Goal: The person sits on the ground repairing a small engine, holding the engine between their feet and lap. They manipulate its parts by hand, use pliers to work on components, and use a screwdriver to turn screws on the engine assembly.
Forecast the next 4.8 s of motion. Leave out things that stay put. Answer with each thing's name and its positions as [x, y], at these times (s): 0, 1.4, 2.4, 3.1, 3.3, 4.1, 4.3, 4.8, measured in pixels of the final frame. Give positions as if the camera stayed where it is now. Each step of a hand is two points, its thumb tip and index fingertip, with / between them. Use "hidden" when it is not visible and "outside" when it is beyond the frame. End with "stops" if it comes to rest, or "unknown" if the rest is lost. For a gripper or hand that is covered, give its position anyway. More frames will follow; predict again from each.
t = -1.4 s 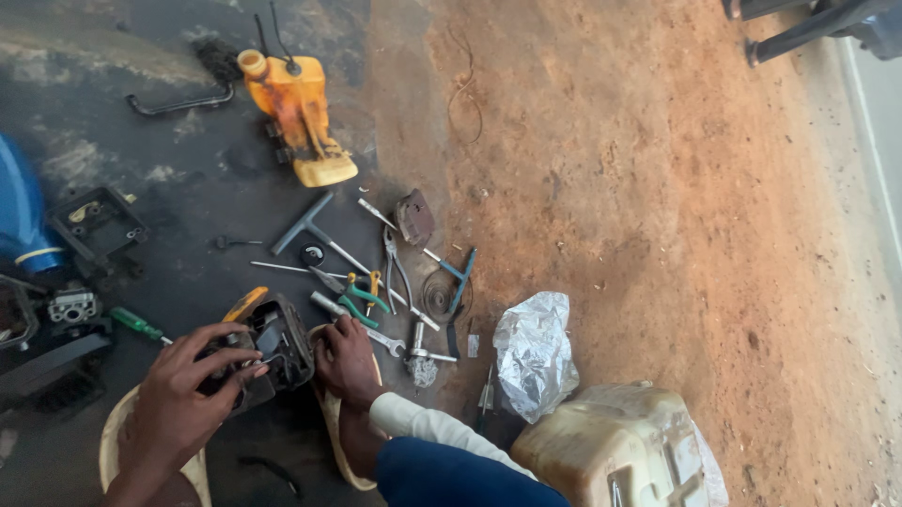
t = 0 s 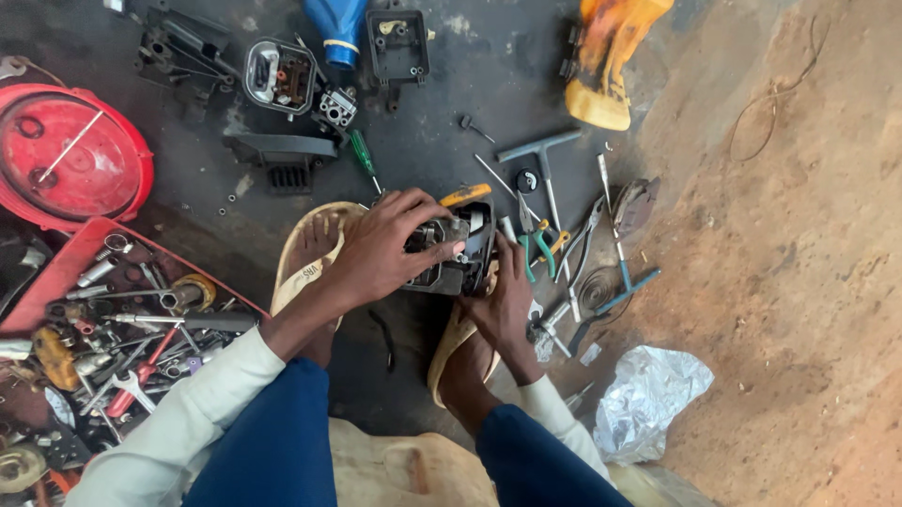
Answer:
small engine block: [448, 251] [456, 248] [451, 249] [466, 260] [465, 261] [468, 259] [467, 261] [445, 275]
left hand: [459, 251]/[444, 220] [456, 256]/[446, 222] [444, 243]/[417, 238] [449, 258]/[428, 277] [442, 259]/[429, 276] [473, 261]/[434, 279] [478, 259]/[441, 279] [435, 220]/[420, 245]
right hand: [458, 293]/[494, 233] [552, 208]/[552, 197] [486, 286]/[490, 244] [486, 332]/[499, 313] [468, 344]/[487, 309] [439, 325]/[488, 280] [457, 330]/[498, 270] [471, 316]/[485, 241]

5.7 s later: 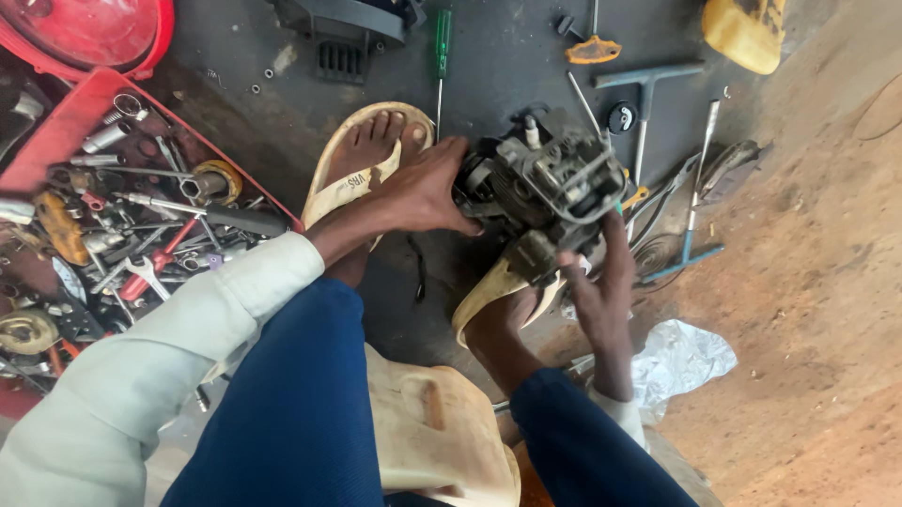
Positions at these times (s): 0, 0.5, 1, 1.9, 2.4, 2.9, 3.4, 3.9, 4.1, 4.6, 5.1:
small engine block: [541, 192] [522, 178] [502, 192] [502, 178] [506, 173] [503, 173] stops
left hand: [475, 231]/[464, 151] [468, 233]/[417, 128] [432, 251]/[411, 136] [462, 233]/[419, 129] [465, 225]/[417, 127] [381, 63]/[352, 15] outside outside outside outside outside
right hand: [552, 250]/[591, 196] [544, 208]/[559, 173] [535, 204]/[535, 175] [549, 178]/[535, 178] [584, 145]/[586, 136] [579, 145]/[587, 131] [584, 207]/[588, 191] [566, 214]/[569, 200] stops

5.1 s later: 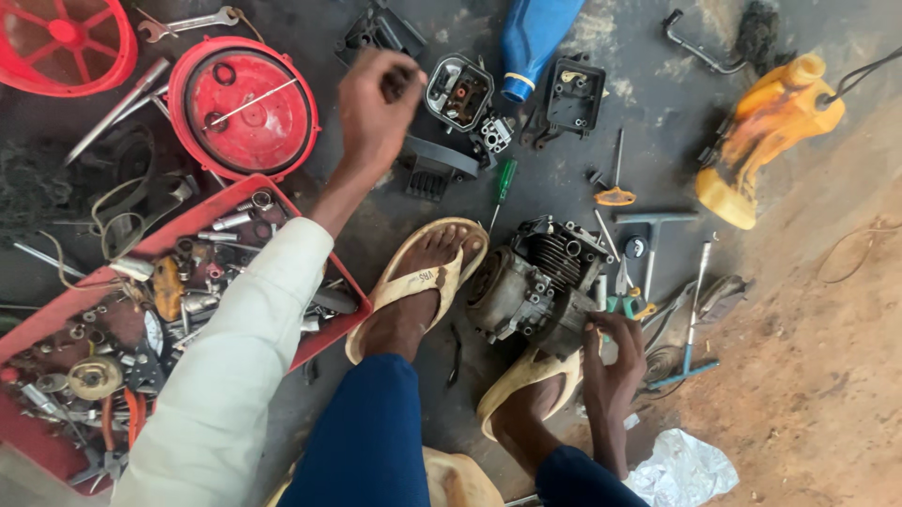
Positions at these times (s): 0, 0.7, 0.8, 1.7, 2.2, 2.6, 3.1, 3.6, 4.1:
small engine block: [536, 283] [536, 283] [536, 283] [530, 302] [530, 302] [529, 298] stops
black plastic engine shroud: [381, 37] hidden hidden [575, 277] [570, 276] [569, 272] [571, 273] [572, 271] [571, 264]
right hand: [592, 328]/[595, 316] [593, 335]/[599, 321] [602, 337]/[608, 322] [598, 291]/[615, 263] [593, 288]/[615, 257] [590, 285]/[610, 254] [589, 293]/[611, 252] [590, 292]/[610, 251] [595, 283]/[610, 252]

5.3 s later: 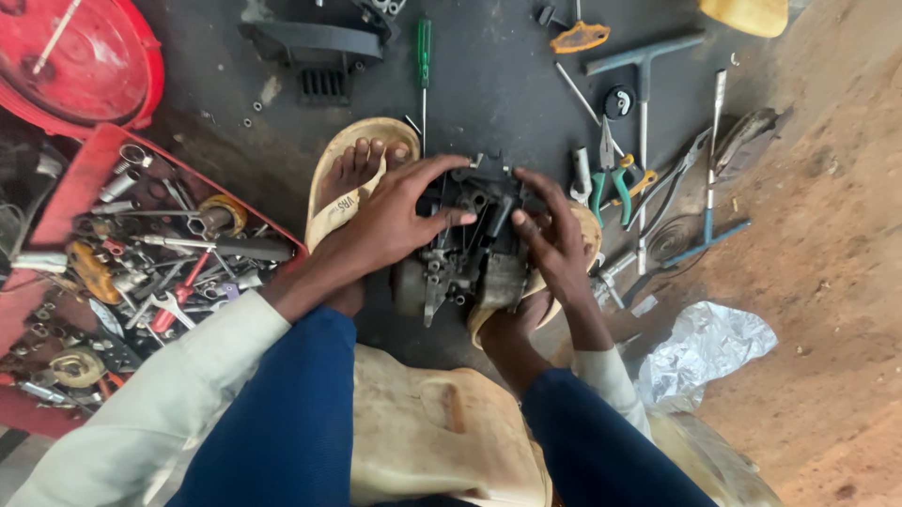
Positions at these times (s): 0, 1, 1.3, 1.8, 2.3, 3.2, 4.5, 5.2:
left hand: [472, 221]/[465, 162] [481, 218]/[459, 160] [480, 217]/[457, 162] [483, 218]/[465, 164] [477, 218]/[464, 158] [472, 219]/[462, 166] [467, 167]/[455, 166] [458, 239]/[481, 174]
right hand: [513, 218]/[519, 176] [498, 215]/[519, 169] [502, 210]/[521, 170] [505, 208]/[517, 175] [510, 213]/[521, 173] [506, 204]/[514, 170] [499, 189]/[515, 174] [597, 214]/[627, 179]

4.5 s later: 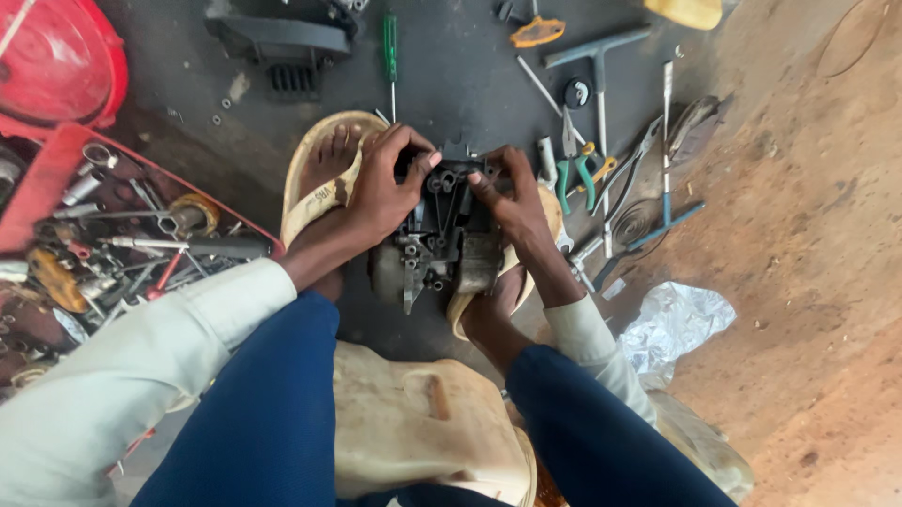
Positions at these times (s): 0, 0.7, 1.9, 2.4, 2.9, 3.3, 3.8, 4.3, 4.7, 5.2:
green-handled needle-nose pliers: [572, 162] [572, 161] [559, 218] [527, 197] [535, 253] [505, 224] [519, 222] [508, 190] [512, 183] [502, 219]
left hand: [437, 155]/[426, 156] [431, 223]/[451, 160] [467, 221]/[461, 159] [469, 220]/[464, 157] [446, 229]/[466, 150] [432, 182]/[450, 141] [434, 155]/[432, 155] stops
right hand: [469, 177]/[484, 163] [563, 200]/[589, 164] [536, 209]/[552, 187] [530, 215]/[544, 195] [529, 244]/[534, 215] [528, 249]/[527, 218] [530, 223]/[537, 209] [517, 213]/[538, 192] [520, 214]/[537, 197] [534, 231]/[538, 219]

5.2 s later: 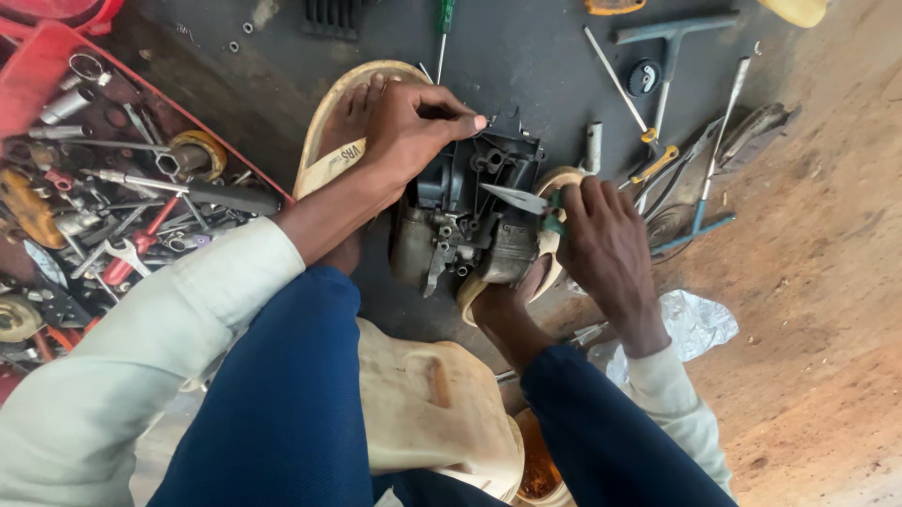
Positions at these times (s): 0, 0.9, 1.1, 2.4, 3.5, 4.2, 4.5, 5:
green-handled needle-nose pliers: [540, 206] [540, 212] [557, 221] [566, 181] [562, 106] stops
left hand: [480, 122]/[476, 121] [480, 127]/[473, 122] [480, 127]/[475, 124] [480, 127]/[475, 124] [477, 121]/[474, 114] [408, 109]/[399, 95] [367, 178]/[363, 165] [365, 172]/[370, 148]
right hand: [570, 223]/[578, 211] [566, 224]/[567, 199] [571, 229]/[577, 205] [565, 208]/[591, 200] [559, 165]/[585, 110] [551, 212]/[532, 208] [559, 202]/[549, 193] [544, 219]/[536, 212]

